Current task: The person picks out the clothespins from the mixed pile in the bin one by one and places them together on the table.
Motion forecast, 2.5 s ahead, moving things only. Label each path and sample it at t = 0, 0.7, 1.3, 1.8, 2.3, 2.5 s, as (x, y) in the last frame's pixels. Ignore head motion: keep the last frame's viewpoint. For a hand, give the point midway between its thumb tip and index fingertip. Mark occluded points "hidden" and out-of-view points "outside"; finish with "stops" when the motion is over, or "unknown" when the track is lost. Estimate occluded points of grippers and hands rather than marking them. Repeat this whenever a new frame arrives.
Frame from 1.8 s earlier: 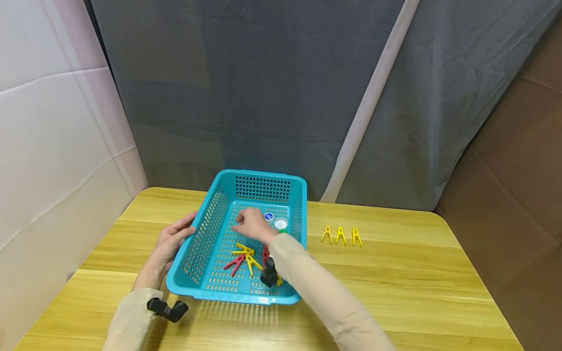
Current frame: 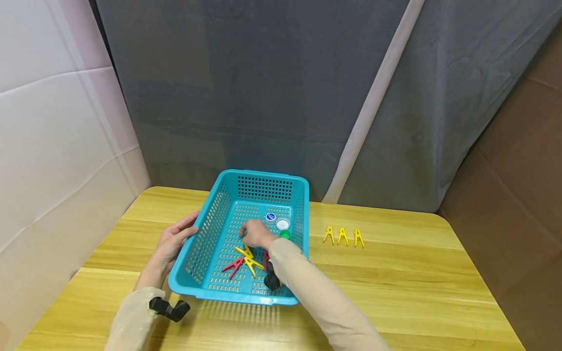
yellow clothespin: (245, 252) (245, 251) (240, 244) (238, 231) (247, 217) (254, 213)
right hand: (233, 240) (233, 245) (238, 242) (235, 232) (243, 223) (247, 218)

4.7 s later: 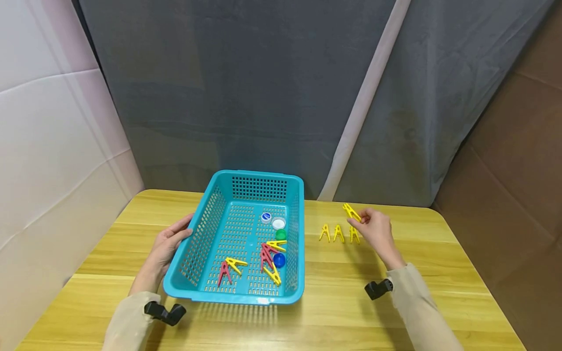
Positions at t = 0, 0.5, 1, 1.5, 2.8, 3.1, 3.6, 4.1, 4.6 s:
yellow clothespin: (351, 213) (367, 223) (370, 232) (368, 234) stops
right hand: (340, 219) (355, 228) (358, 237) (355, 241) (352, 228) (339, 218) (308, 208) (276, 201) (253, 205)

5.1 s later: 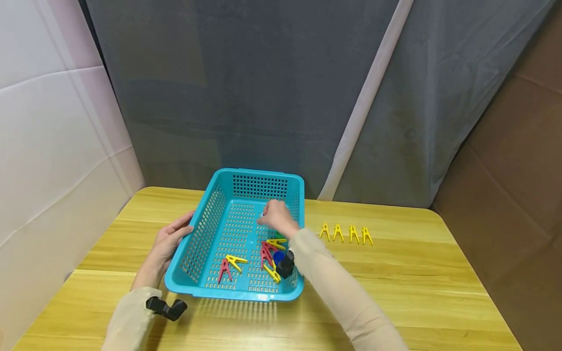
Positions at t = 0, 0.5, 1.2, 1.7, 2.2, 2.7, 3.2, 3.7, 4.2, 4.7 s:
yellow clothespin: (276, 243) (276, 243) (269, 243) (250, 240) (244, 234) (244, 231) (243, 229) (241, 220) (239, 211) (249, 203)
right hand: (251, 220) (253, 234) (252, 235) (241, 232) (236, 228) (240, 234) (239, 232) (236, 224) (230, 213) (239, 208)

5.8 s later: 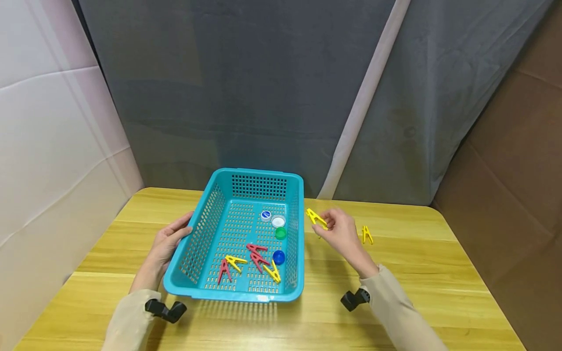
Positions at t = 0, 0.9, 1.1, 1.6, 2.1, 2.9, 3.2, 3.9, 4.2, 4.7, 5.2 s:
yellow clothespin: (316, 218) (327, 245) (328, 247) (329, 251) (326, 251) stops
right hand: (304, 222) (315, 250) (316, 252) (316, 255) (312, 256) (312, 246) (308, 230) (270, 210) (253, 210) (233, 219) (233, 226)

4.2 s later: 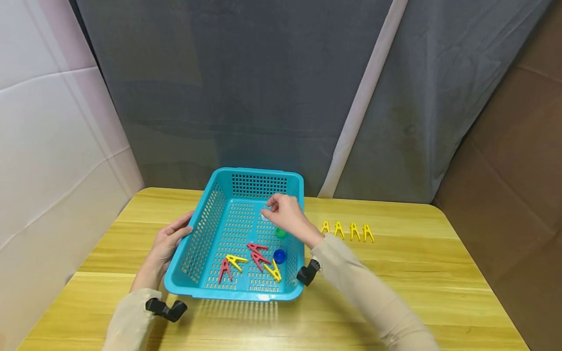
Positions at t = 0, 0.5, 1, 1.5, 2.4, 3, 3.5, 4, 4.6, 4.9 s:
red clothespin: (257, 248) (257, 248) (257, 248) (257, 248) (255, 250) (243, 238) (241, 238) (242, 239) (237, 226) (240, 218)
right hand: (253, 209) (234, 218) (234, 226) (238, 231) (243, 243) (233, 236) (232, 241) (239, 243) (232, 233) (234, 224)

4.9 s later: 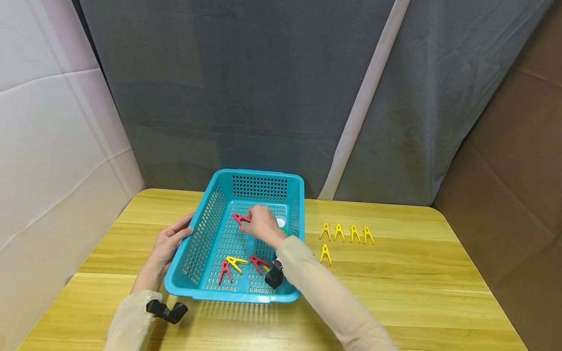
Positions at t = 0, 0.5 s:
red clothespin: (241, 219) (252, 210)
right hand: (235, 225) (242, 216)

